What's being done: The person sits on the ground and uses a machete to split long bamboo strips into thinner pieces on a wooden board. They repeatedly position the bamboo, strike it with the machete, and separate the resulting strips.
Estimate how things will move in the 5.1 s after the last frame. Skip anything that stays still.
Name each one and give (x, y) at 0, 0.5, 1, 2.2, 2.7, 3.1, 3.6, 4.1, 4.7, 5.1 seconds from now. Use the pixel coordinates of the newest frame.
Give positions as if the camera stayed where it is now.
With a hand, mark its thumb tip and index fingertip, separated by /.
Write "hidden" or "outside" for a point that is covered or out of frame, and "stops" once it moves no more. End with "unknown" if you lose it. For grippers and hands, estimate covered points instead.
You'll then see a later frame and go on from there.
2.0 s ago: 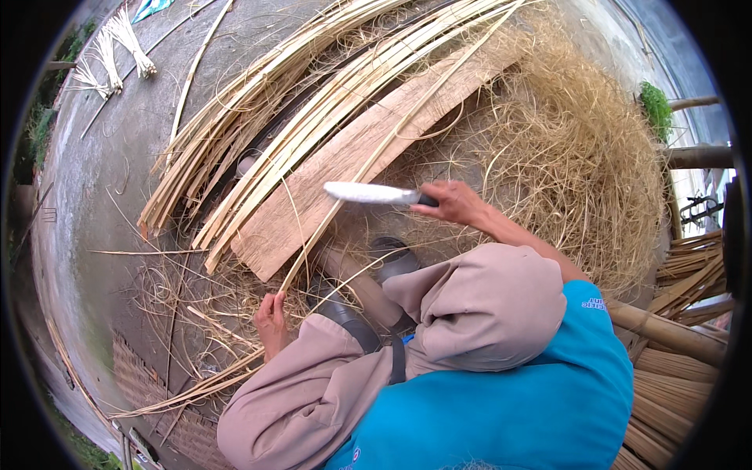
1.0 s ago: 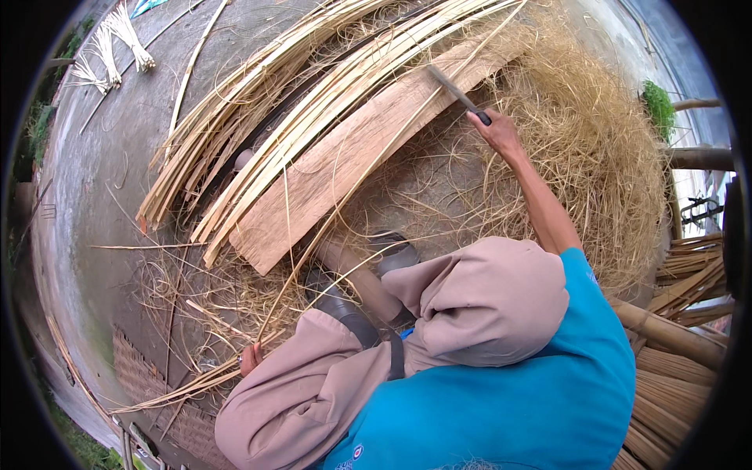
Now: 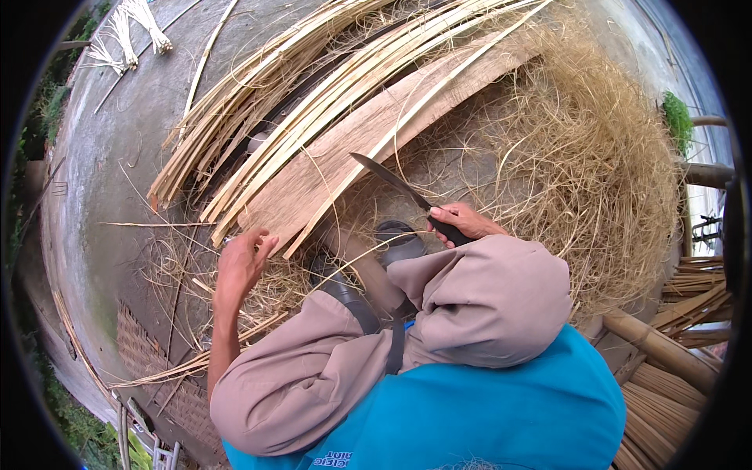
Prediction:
machete with black handle: (409, 192) (431, 256) (402, 129) (375, 162) (356, 206) (388, 161) (378, 167) (401, 133) (354, 211) (353, 200)
left hand: (277, 235)/(267, 234) (410, 107)/(388, 110) (437, 91)/(431, 97) (445, 90)/(439, 93) (440, 88)/(441, 88) (440, 92)/(440, 86) (440, 94)/(438, 91) (429, 94)/(433, 100) (433, 93)/(438, 104) (436, 92)/(436, 99)
right hand: (436, 204)/(434, 225) (424, 262)/(424, 250) (412, 178)/(413, 193) (391, 216)/(390, 216) (389, 235)/(387, 235) (387, 231)/(390, 220) (375, 239)/(374, 226) (410, 189)/(412, 192) (378, 237)/(378, 219) (373, 234)/(376, 224)

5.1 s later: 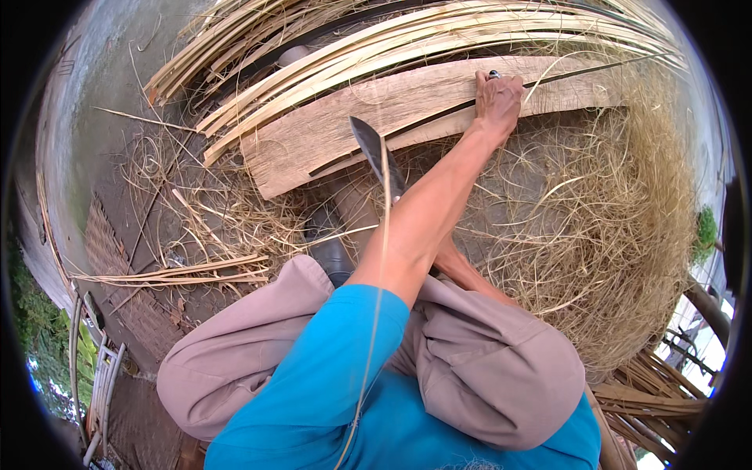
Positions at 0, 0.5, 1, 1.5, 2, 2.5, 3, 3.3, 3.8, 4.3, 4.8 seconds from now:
machete with black handle: (383, 166) (403, 152) (380, 175) (524, 139) (506, 117) (513, 131) (488, 116) (433, 127) (491, 120) (428, 159) (493, 127)
long bamboo strip with one dark side: (463, 106) (449, 107) (451, 106) (465, 95) (498, 104) (480, 114) (424, 129) (437, 115) (423, 118) (445, 116) (411, 132)
left hand: (518, 87)/(513, 93) (504, 78)/(504, 79) (506, 83)/(507, 86) (478, 57)/(463, 31) (340, 195)/(349, 171) (328, 201)/(332, 187) (253, 244)/(255, 229) (291, 215)/(284, 215) (259, 236)/(254, 240) (322, 199)/(316, 203) (263, 246)/(259, 250)
right hand: (393, 214)/(399, 201) (426, 197)/(422, 206) (405, 205)/(406, 204) (519, 147)/(511, 159) (511, 159)/(529, 159) (496, 160)/(499, 180) (514, 141)/(521, 163) (454, 164)/(469, 178) (502, 156)/(516, 174) (452, 184)/(468, 198) (512, 160)/(524, 176)

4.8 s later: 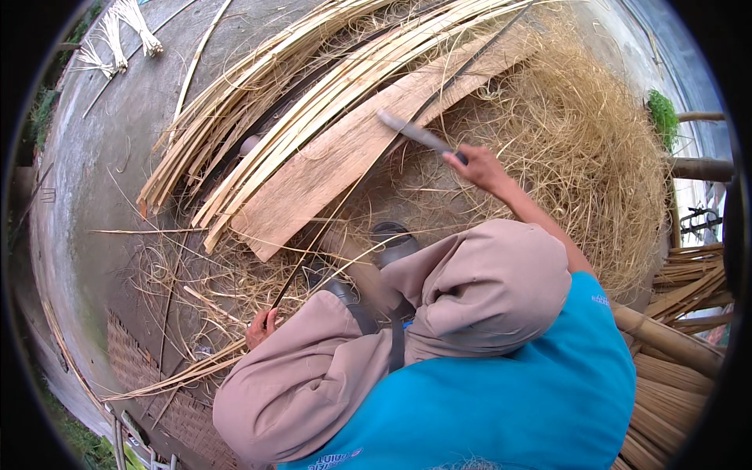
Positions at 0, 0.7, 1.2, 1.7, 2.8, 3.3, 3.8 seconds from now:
machete with black handle: (423, 136) (454, 108) (503, 87) (448, 98) (398, 128) (446, 107) (452, 114)
long bamboo strip with one dark side: (367, 173) (393, 150) (380, 154) (393, 143) (385, 142) (367, 158) (383, 142)
left hand: (276, 307)/(274, 313) (308, 265)/(307, 257) (274, 302)/(278, 303) (292, 276)/(295, 291) (278, 279)/(272, 300) (243, 291)/(252, 291) (296, 246)/(293, 249)
right hand: (449, 154)/(468, 163) (448, 139)/(461, 157) (498, 97)/(502, 121) (446, 126)/(463, 143) (419, 155)/(435, 165) (451, 120)/(462, 146) (452, 121)/(454, 149)

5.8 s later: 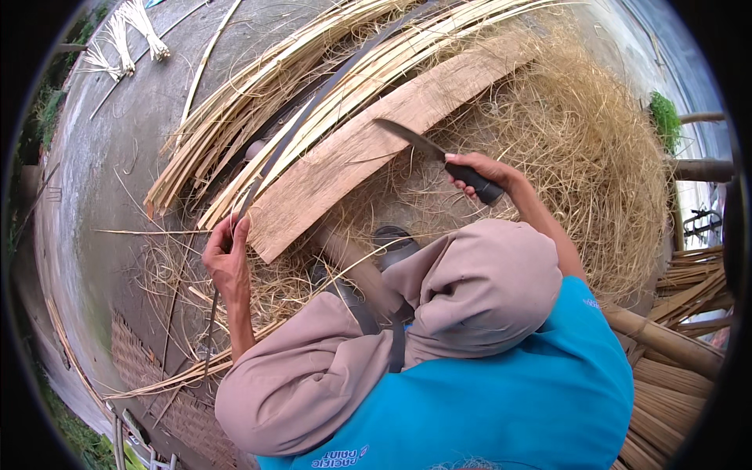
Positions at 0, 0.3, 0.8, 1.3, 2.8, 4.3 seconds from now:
machete with black handle: (432, 150) (525, 116) (356, 211) (346, 228) (371, 193) (388, 187)
long bamboo strip with one dark side: (298, 123) (370, 152) (366, 165) (373, 163) stops
left hand: (241, 220)/(237, 214) (301, 255)/(297, 245) (318, 237)/(317, 235) (316, 250)/(313, 237) (312, 262)/(308, 274) (320, 243)/(320, 251)
right hand: (447, 156)/(454, 179) (526, 122)/(515, 142) (388, 222)/(404, 214) (383, 236)/(404, 229) (398, 210)/(422, 206) (416, 201)/(441, 203)

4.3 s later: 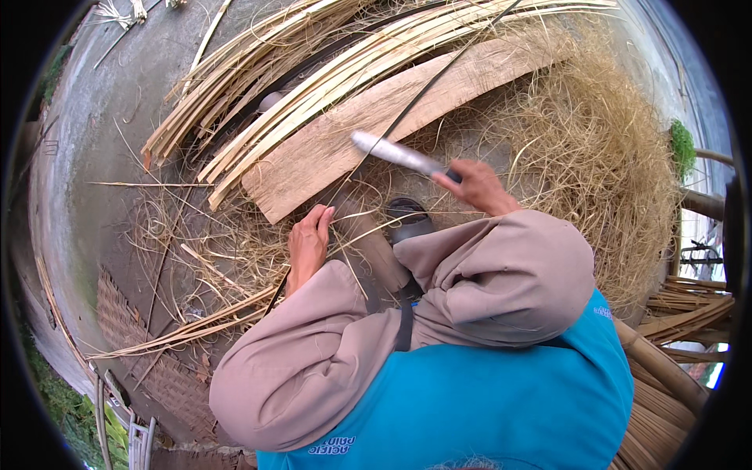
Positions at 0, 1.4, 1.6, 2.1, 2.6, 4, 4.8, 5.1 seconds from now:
machete with black handle: (407, 157) (420, 132) (401, 167) (499, 71) (446, 102) (369, 192) (421, 108) (460, 93)
long bamboo strip with one dark side: (392, 127) (383, 136) (385, 132) (382, 141) (395, 129) (387, 128) (390, 130) (390, 135)
left hand: (329, 209)/(327, 217) (323, 222)/(314, 234) (311, 242)/(304, 255) (282, 284)/(276, 273) (329, 211)/(329, 203) (323, 213)/(319, 232) (325, 216)/(325, 239) (328, 211)/(324, 233)
right hand: (436, 176)/(458, 181) (439, 156)/(461, 168) (432, 184)/(454, 183) (496, 89)/(508, 113) (450, 134)/(464, 153) (401, 205)/(425, 200) (431, 130)/(447, 150) (463, 117)/(475, 137)

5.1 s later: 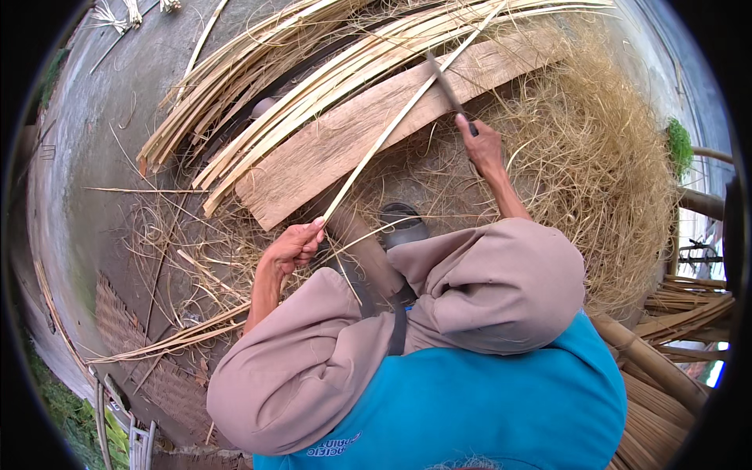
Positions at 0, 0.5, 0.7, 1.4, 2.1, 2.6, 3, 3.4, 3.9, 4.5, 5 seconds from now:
machete with black handle: (451, 96) (450, 97) (416, 123) (389, 143) (360, 200) (421, 105) (467, 68) (526, 70) (405, 136) (406, 123) (514, 94)
long bamboo strip with one dark side: (381, 141) (368, 160) (354, 166) (374, 139) (386, 140) (384, 135) (377, 143) (367, 154) (367, 148) (370, 146) (353, 143)
left hand: (320, 218)/(317, 240) (252, 299)/(254, 315) (240, 318)/(246, 319) (299, 220)/(292, 246) (314, 228)/(311, 242) (304, 246)/(301, 260) (278, 285)/(277, 304) (266, 307)/(266, 324) (265, 284)/(264, 299) (246, 311)/(248, 320) (291, 260)/(295, 275)
right hand: (454, 121)/(467, 140) (452, 128)/(471, 146) (429, 141)/(445, 165) (409, 172)/(431, 174) (397, 210)/(418, 201) (432, 130)/(449, 147) (468, 92)/(482, 111) (510, 80)/(513, 102) (422, 162)/(442, 170) (430, 146)/(451, 152) (511, 100)/(499, 119)

